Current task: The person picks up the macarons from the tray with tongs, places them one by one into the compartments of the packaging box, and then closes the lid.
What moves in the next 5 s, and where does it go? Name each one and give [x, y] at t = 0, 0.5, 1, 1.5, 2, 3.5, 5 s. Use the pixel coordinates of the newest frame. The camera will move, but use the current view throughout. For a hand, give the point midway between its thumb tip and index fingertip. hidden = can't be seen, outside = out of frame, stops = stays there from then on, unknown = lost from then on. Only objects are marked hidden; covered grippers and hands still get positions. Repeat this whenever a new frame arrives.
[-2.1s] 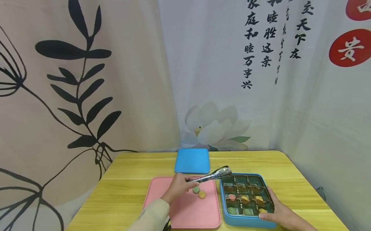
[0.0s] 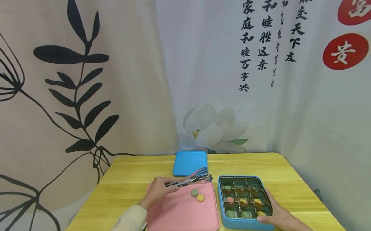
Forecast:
metal tongs: [188, 181] [178, 186] [173, 189] [172, 193] [173, 194] [172, 193] [192, 180]
green macaron: [195, 192] [195, 192] [195, 192] [195, 192] [195, 192] [191, 187] [211, 174]
left hand: [176, 185] [165, 190] [160, 194] [159, 198] [160, 200] [159, 199] [181, 186]

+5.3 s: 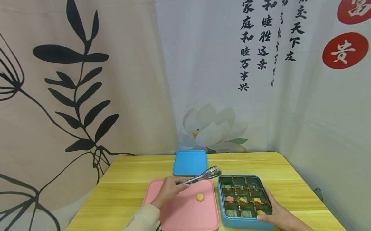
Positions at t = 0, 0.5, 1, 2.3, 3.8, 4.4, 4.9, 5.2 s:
metal tongs: [197, 178] [205, 177] [216, 180] [212, 178] [184, 188] [179, 194] [178, 196] [178, 198]
green macaron: [216, 171] [223, 171] [234, 174] [238, 186] stops
left hand: [185, 184] [193, 183] [203, 186] [199, 183] [169, 194] [165, 200] [165, 202] [165, 204]

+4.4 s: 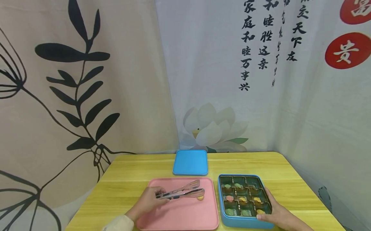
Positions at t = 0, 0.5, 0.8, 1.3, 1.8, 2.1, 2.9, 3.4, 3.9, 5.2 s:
metal tongs: [179, 193] [178, 195] [178, 197] [179, 199] [179, 198] [178, 198] [176, 196] [180, 192] [187, 186] [214, 178]
yellow macaron: [200, 197] [200, 197] [200, 197] [200, 197] [200, 197] [199, 195] [197, 191] [200, 185] [207, 179] [233, 173]
left hand: [165, 198] [165, 201] [165, 203] [165, 204] [165, 204] [165, 204] [163, 203] [167, 198] [174, 193] [201, 184]

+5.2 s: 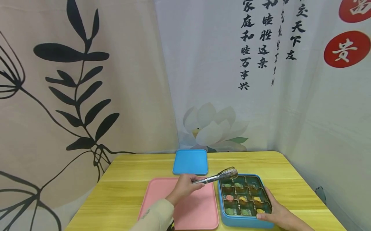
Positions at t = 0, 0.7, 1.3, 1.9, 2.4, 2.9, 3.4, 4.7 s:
metal tongs: [214, 178] [229, 177] [232, 178] [229, 176] [220, 174] [205, 170] [195, 169] [153, 173]
yellow macaron: [232, 173] [247, 174] [251, 186] stops
left hand: [200, 184] [214, 185] [217, 185] [214, 184] [206, 182] [193, 178] [185, 177] [143, 180]

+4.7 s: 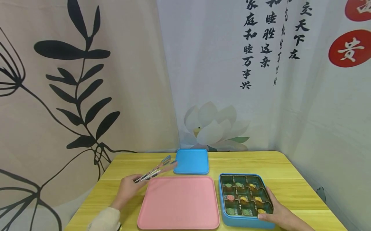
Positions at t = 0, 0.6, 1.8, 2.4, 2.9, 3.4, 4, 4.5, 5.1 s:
metal tongs: [154, 172] [140, 177] [122, 190] [121, 192] [120, 194] stops
left hand: [143, 179] [127, 184] [107, 198] [107, 199] [107, 201] [107, 202] [106, 199] [109, 193] [122, 182]

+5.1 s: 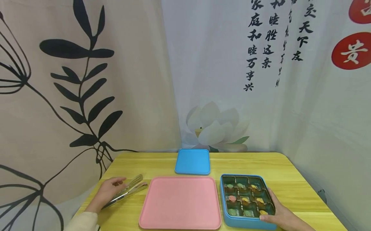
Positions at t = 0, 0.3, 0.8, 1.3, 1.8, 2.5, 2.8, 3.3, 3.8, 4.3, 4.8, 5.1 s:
left hand: [124, 181] [137, 175] [160, 167] [169, 161] [170, 160] [174, 162] stops

